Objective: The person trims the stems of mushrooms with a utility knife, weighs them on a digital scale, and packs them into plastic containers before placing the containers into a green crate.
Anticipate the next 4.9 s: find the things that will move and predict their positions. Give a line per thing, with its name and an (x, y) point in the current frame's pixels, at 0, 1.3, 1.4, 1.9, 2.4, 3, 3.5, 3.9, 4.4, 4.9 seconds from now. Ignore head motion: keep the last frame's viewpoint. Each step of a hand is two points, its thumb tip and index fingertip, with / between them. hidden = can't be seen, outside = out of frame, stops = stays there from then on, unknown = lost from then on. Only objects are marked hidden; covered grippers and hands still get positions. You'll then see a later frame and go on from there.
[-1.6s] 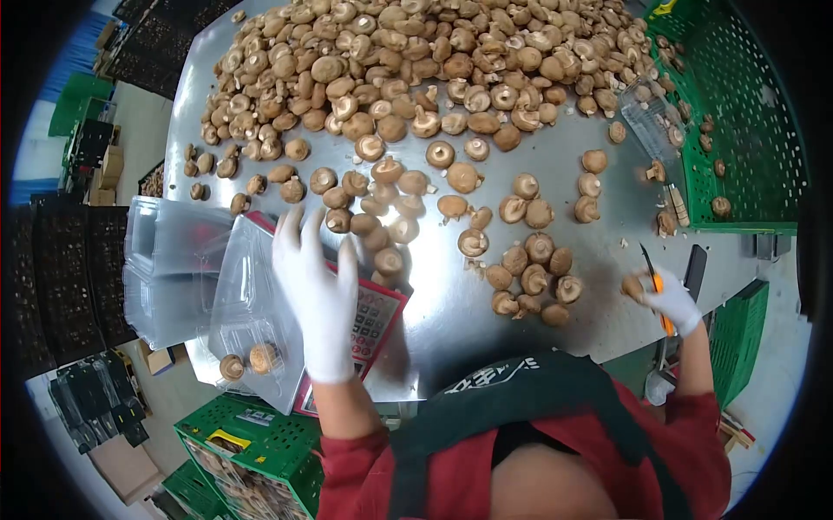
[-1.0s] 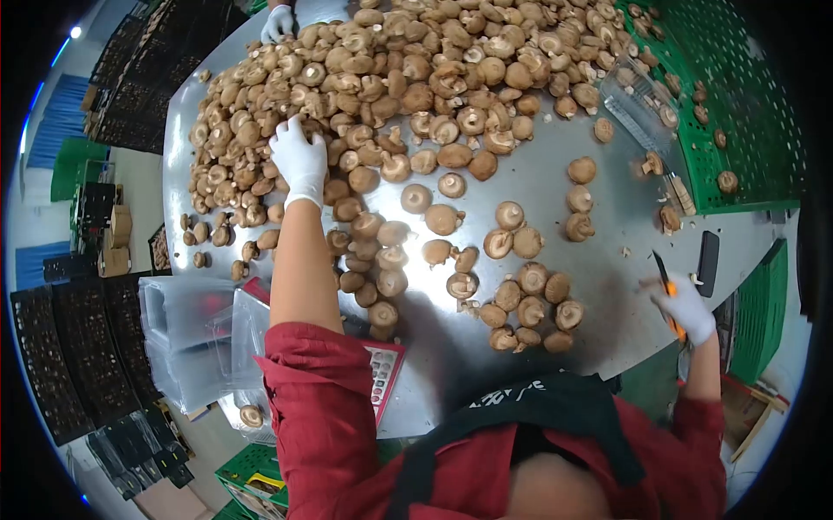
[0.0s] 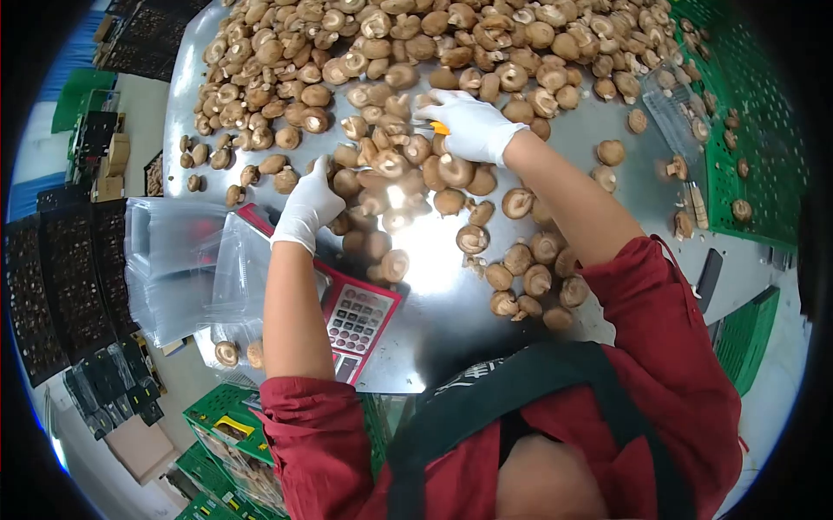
orange utility knife: (440, 127) (504, 266) (505, 267) (505, 278) (342, 208) (349, 201) (305, 177) (327, 173) (409, 206) (460, 237)
round brown mushroom: hidden (421, 269) (417, 268) (439, 299) (459, 310) (379, 301) (249, 395) (240, 369) stops
round brown mushroom: hidden (468, 261) (470, 262) (468, 244) hidden hidden hidden hidden hidden hidden
brown mushroom with pale stem: hidden (347, 230) (347, 230) (347, 230) (344, 220) (356, 284) (221, 383) (227, 347) stops
round brown mushroom: hidden (302, 191) (302, 191) (302, 191) (302, 191) (302, 191) (304, 184) (306, 178) (378, 187) (429, 236)
round brown mushroom: hidden hidden hidden hidden hidden hidden hidden (290, 243) (297, 252) (309, 265)
left hand: (336, 198)/(327, 157) (396, 296)/(412, 249) (402, 291)/(411, 255) (441, 311)/(441, 287) (461, 315)/(455, 288) (366, 300)/(329, 272) (228, 375)/(200, 372) (219, 354)/(193, 349) (307, 208)/(307, 201) (325, 285)/(308, 228)
right hand: (456, 137)/(426, 119) (477, 286)/(467, 241) (480, 286)/(472, 242) (500, 282)/(481, 270) (342, 222)/(344, 214) (339, 226)/(346, 230) (287, 199)/(276, 179) (277, 171)/(290, 189) (358, 161)/(348, 192) (412, 221)/(393, 226)

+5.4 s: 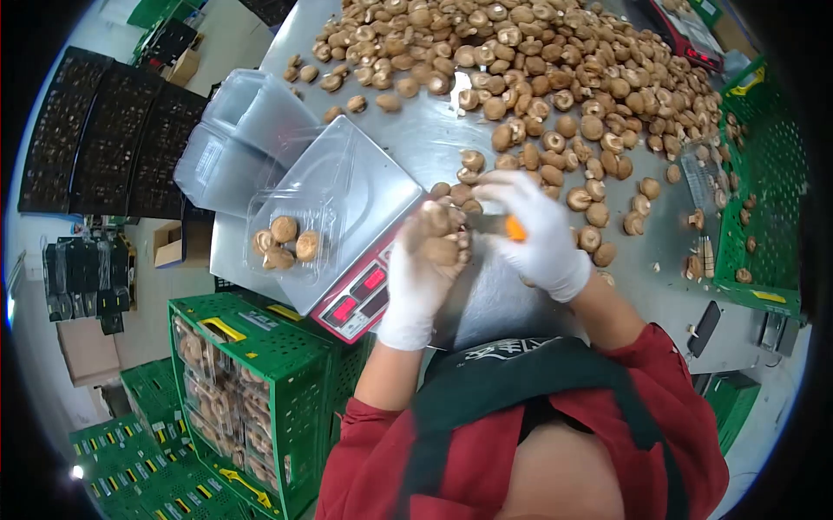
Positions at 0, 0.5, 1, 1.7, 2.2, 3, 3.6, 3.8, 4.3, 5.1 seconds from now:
orange utility knife: (514, 227) (626, 188) (598, 133) (657, 213) (637, 205) (576, 241) (597, 192) (617, 212) (635, 222) (595, 177)
round brown mushroom: (440, 251) (311, 245) stops
round brown mushroom: (436, 218) (302, 215) stops
large brown mushroom: hidden hidden (562, 118) (628, 193) (607, 185) (551, 236) (543, 234) hidden hidden hidden
mushroom with pale underside: hidden hidden hidden (599, 109) (562, 143) (538, 245) (520, 233) hidden hidden hidden
light brown mushroom: hidden hidden hidden hidden hidden hidden hidden hidden (569, 207) (514, 201)
left hand: (402, 216)/(430, 205) (313, 229)/(289, 204) (503, 162)/(507, 132) (595, 139)/(599, 112) (539, 131)/(566, 130) (547, 262)/(553, 225) (528, 253)/(524, 215) (531, 258)/(534, 223) (572, 224)/(577, 185) (496, 189)/(512, 188)
right hand: (486, 232)/(482, 193) (610, 182)/(612, 165) (573, 118)/(573, 123) (651, 185)/(633, 175) (635, 168)/(606, 169) (552, 239)/(556, 230) (575, 174)/(559, 149) (583, 201)/(569, 172) (630, 223)/(619, 193) (577, 174)/(578, 168)

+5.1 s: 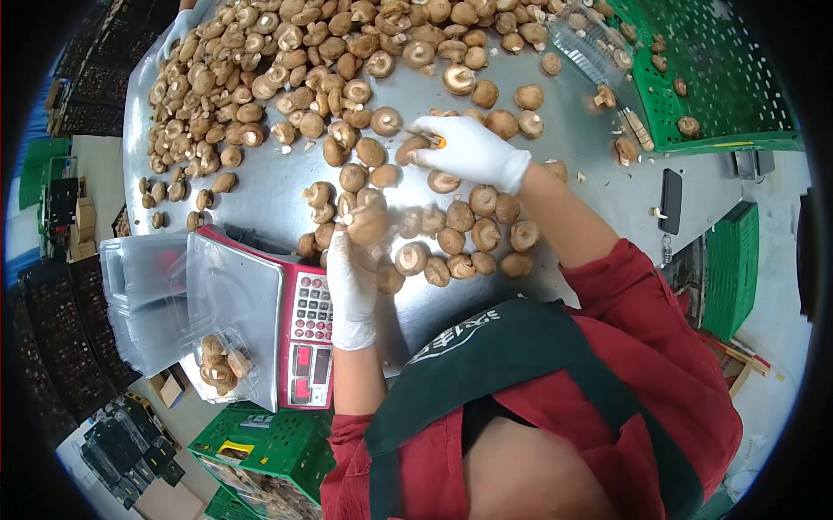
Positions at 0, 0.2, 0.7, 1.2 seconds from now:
orange utility knife: (440, 142) (474, 185) (451, 214) (451, 226)
light brown mushroom: (367, 224) (370, 244) (384, 248) (387, 243)
large brown mushroom: (413, 151) (418, 179) (404, 213) (411, 224)
left hand: (339, 228)/(360, 209) (337, 229)/(364, 220) (413, 240)/(382, 196) (409, 234)/(390, 206)
right hand: (414, 155)/(416, 143) (432, 152)/(431, 181) (419, 236)/(398, 177) (427, 243)/(408, 201)

